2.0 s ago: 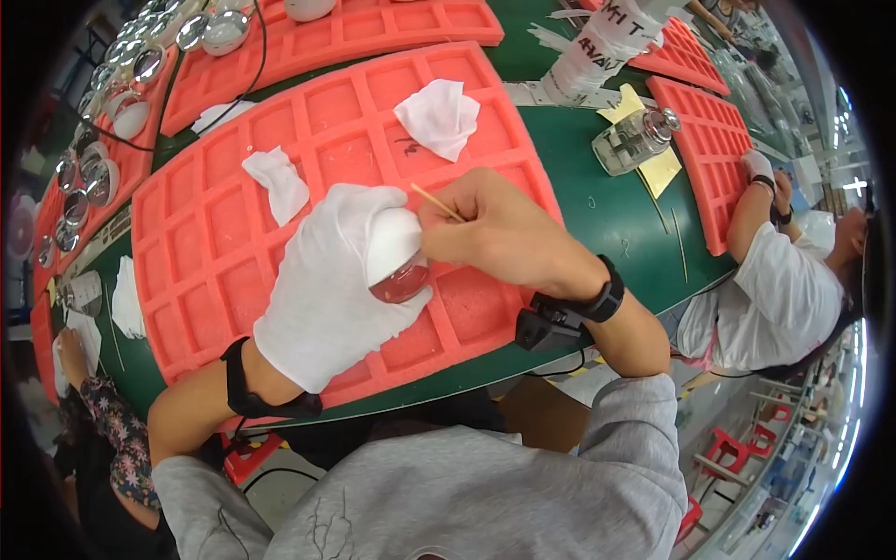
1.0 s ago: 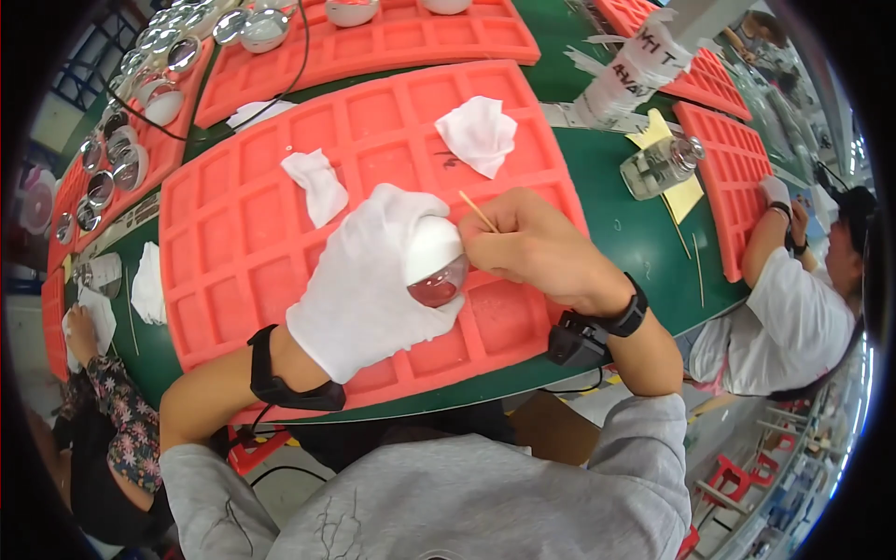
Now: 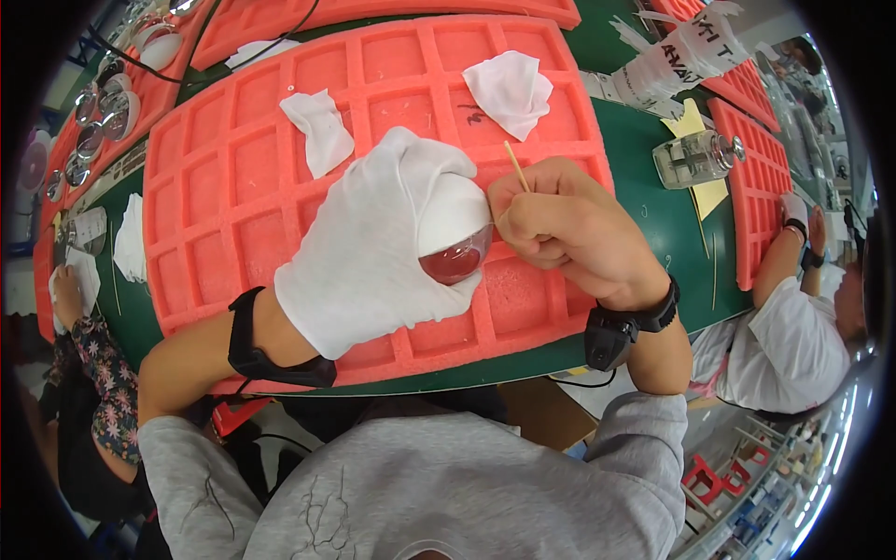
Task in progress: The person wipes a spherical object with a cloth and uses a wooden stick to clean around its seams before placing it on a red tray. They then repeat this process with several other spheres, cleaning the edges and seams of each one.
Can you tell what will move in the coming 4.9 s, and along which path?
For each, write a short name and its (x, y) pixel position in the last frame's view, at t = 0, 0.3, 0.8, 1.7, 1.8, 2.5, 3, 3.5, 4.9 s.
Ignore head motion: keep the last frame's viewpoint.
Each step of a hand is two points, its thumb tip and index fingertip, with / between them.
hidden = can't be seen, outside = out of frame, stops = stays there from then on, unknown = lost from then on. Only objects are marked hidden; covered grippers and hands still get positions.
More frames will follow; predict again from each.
white and clear sphere: (454, 231) (447, 224) (426, 223) (409, 222) (396, 221) (402, 226) (407, 233) stops
thin wooden stick: (524, 182) (736, 183) (607, 144) hidden hidden (509, 120) (509, 125) (525, 128) hidden
left hand: (454, 266)/(461, 179) (461, 269)/(462, 176) (437, 277)/(456, 181) (415, 276)/(434, 183) (411, 283)/(421, 185) (398, 269)/(447, 200) (407, 277)/(447, 211) (409, 266)/(428, 209) (419, 280)/(416, 224)
right hand: (507, 226)/(537, 242) (678, 206)/(689, 246) (564, 167)/(563, 197) (487, 195)/(472, 196) (474, 166)/(459, 184) (493, 123)/(471, 159) (492, 123)/(467, 147) (519, 117)/(503, 87) (584, 104)/(577, 92)

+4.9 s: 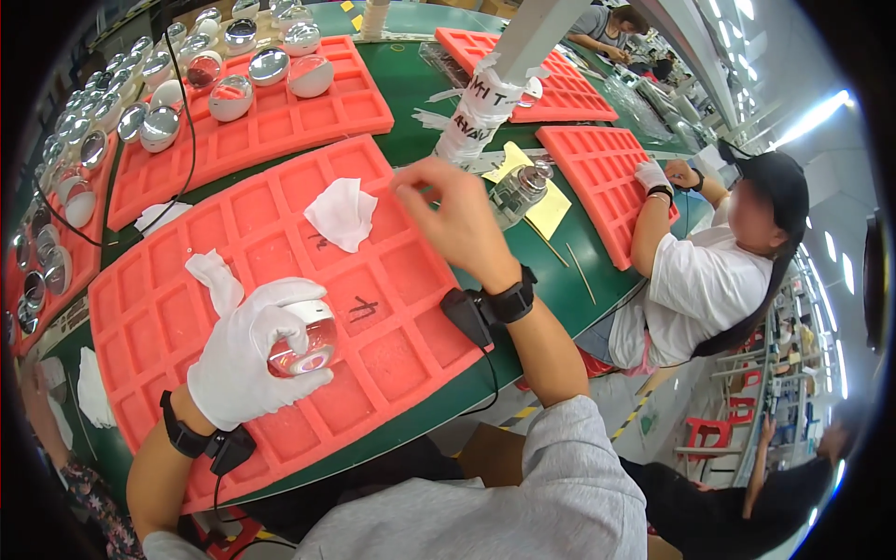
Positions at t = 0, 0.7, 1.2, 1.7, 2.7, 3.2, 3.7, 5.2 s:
white and clear sphere: (301, 340) (307, 336) (311, 327) (316, 325) (309, 335) (317, 334) (314, 340) (317, 346)
left hand: (321, 375)/(301, 334) (326, 371)/(302, 339) (335, 368)/(318, 324) (341, 360)/(321, 314) (337, 374)/(319, 332) (335, 369)/(333, 314) stops
right hand: (405, 199)/(399, 190) (447, 197)/(461, 196) outside outside (694, 73)/(654, 61) (350, 308)/(368, 309) (358, 318)/(373, 316) (334, 323)/(356, 334)

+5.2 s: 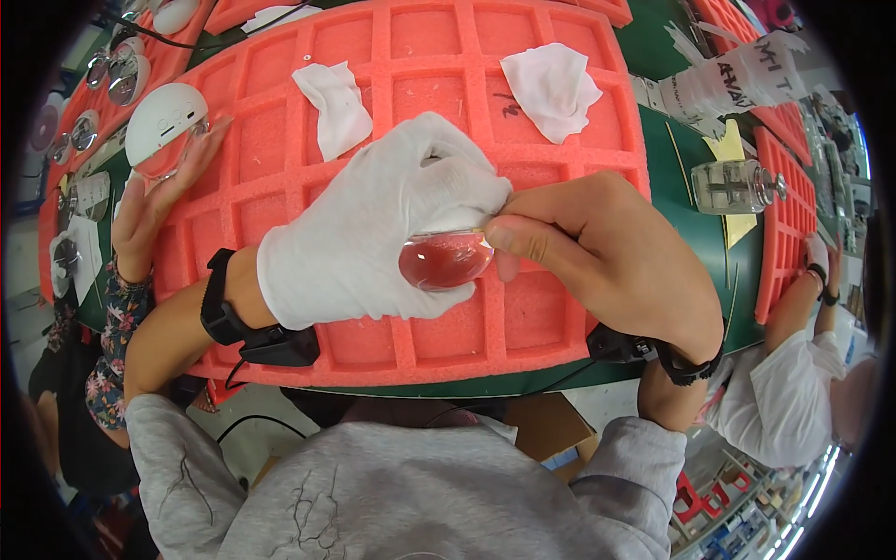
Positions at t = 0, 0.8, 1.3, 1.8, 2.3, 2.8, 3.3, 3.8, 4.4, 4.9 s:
white and clear sphere: (447, 245) (445, 241) (483, 245) (491, 237) (462, 254) (463, 249) (463, 251) (458, 248) (463, 241) (463, 249)
thin wooden stick: (486, 231) (492, 227) (503, 232) (515, 224) (493, 237) (507, 221) (498, 233) (475, 227) (501, 227) (479, 236)
left hand: (454, 282)/(499, 212) (446, 278)/(481, 221) (476, 259)/(490, 220) (476, 259)/(487, 226) (463, 278)/(490, 230) (458, 276)/(496, 221) (463, 275)/(506, 217) (453, 270)/(480, 225) (459, 278)/(489, 233) (461, 273)/(493, 229)
right hand: (494, 232)/(509, 253) (498, 239)/(505, 264) (508, 233)/(520, 264) (521, 227)/(530, 268) (493, 240)/(503, 269) (513, 224)/(516, 263) (509, 239)/(515, 261) (487, 231)/(501, 249) (507, 233)/(517, 274) (489, 236)/(507, 266)

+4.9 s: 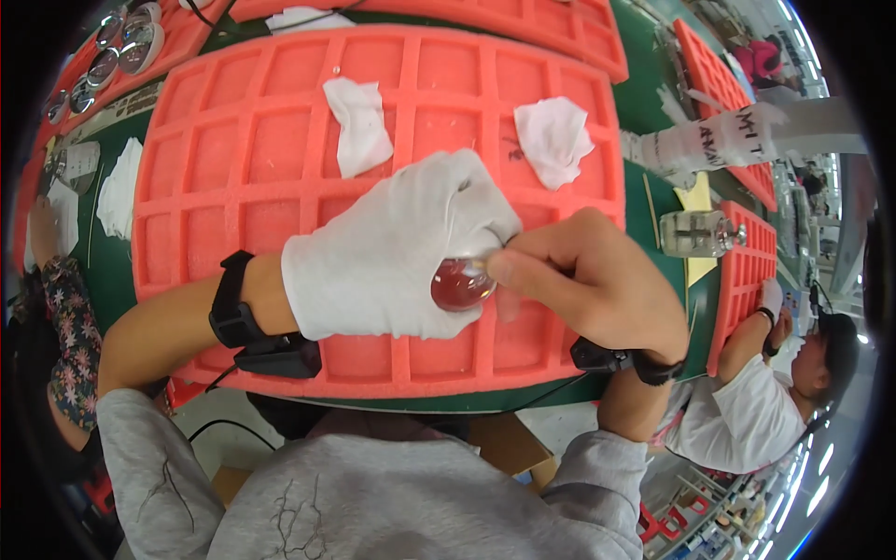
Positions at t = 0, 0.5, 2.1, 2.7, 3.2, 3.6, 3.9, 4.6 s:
white and clear sphere: (465, 274) (480, 266) (457, 253) (455, 254) (459, 254) (464, 259) (478, 260) (488, 260)
thin wooden stick: (484, 265) (537, 250) (530, 225) (536, 222) (519, 227) (505, 249) (544, 273) (604, 213)
left hand: (459, 296)/(495, 259) (469, 276)/(474, 239) (454, 310)/(491, 217) (454, 311)/(486, 216) (461, 314)/(489, 222) (464, 310)/(492, 232) (472, 295)/(494, 226) (485, 310)/(485, 260)
right hand: (497, 265)/(504, 292) (516, 265)/(517, 241) (508, 241)/(508, 246) (514, 256)/(519, 239) (507, 260)/(517, 251) (517, 262)/(522, 266) (535, 285)/(543, 293) (555, 212)/(564, 231)

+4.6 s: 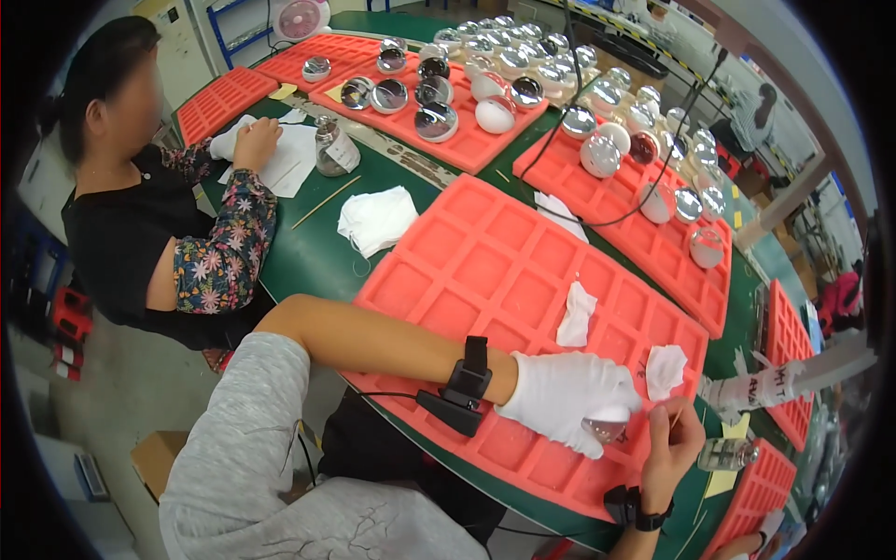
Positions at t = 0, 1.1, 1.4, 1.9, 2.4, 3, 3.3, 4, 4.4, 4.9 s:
white and clear sphere: (606, 423) (595, 431) (595, 439) (581, 418) (577, 409) (557, 393) (548, 397) (561, 403) (585, 417) (585, 422)
thin wooden stick: (675, 416) (678, 393) (674, 410) (682, 391) (690, 371) (681, 363) (678, 357) (678, 380) (678, 392) (677, 389)
left hand: (592, 449)/(603, 423) (570, 445)/(596, 423) (573, 450)/(605, 428) (550, 450)/(604, 415) (555, 437)/(608, 392) (545, 427)/(598, 377) (536, 412)/(596, 367) (552, 432)/(606, 379) (575, 440)/(602, 405) (581, 433)/(601, 408)
right hand: (650, 409)/(649, 421) (696, 389)/(678, 379) (701, 403)/(668, 396) (726, 370)/(704, 369) (710, 362)/(671, 393) (706, 355)/(658, 384) (701, 353)/(650, 382) (688, 370)/(642, 399) (718, 376)/(677, 409) (717, 372)/(672, 411)

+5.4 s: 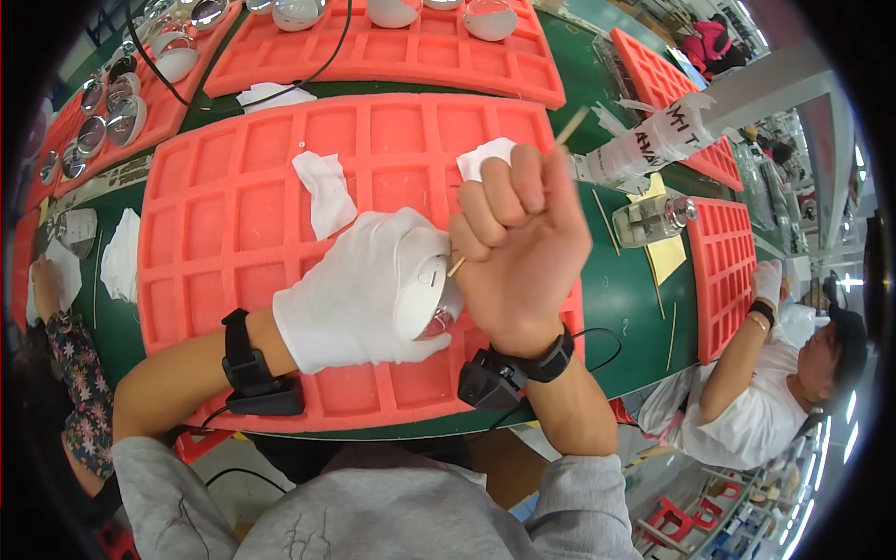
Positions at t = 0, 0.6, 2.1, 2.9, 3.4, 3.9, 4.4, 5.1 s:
white and clear sphere: (427, 297) (424, 304) (428, 298) (429, 296) (425, 301) (427, 296) (437, 297) (265, 58)
thin wooden stick: (517, 192) (520, 208) (524, 216) (531, 236) (522, 241) (529, 242) (538, 251) hidden
left hand: (435, 334)/(437, 269) (433, 327)/(448, 263) (445, 319)/(438, 275) (441, 314)/(444, 268) (438, 314)/(438, 272) (443, 312)/(438, 269) (444, 312)/(443, 277) (304, 74)/(287, 23)
right hand: (561, 140)/(537, 210) (585, 146)/(533, 238) (597, 163)/(537, 242) (610, 185)/(541, 257) (601, 212)/(525, 281) (600, 212)/(518, 275) (602, 217)/(523, 282) outside

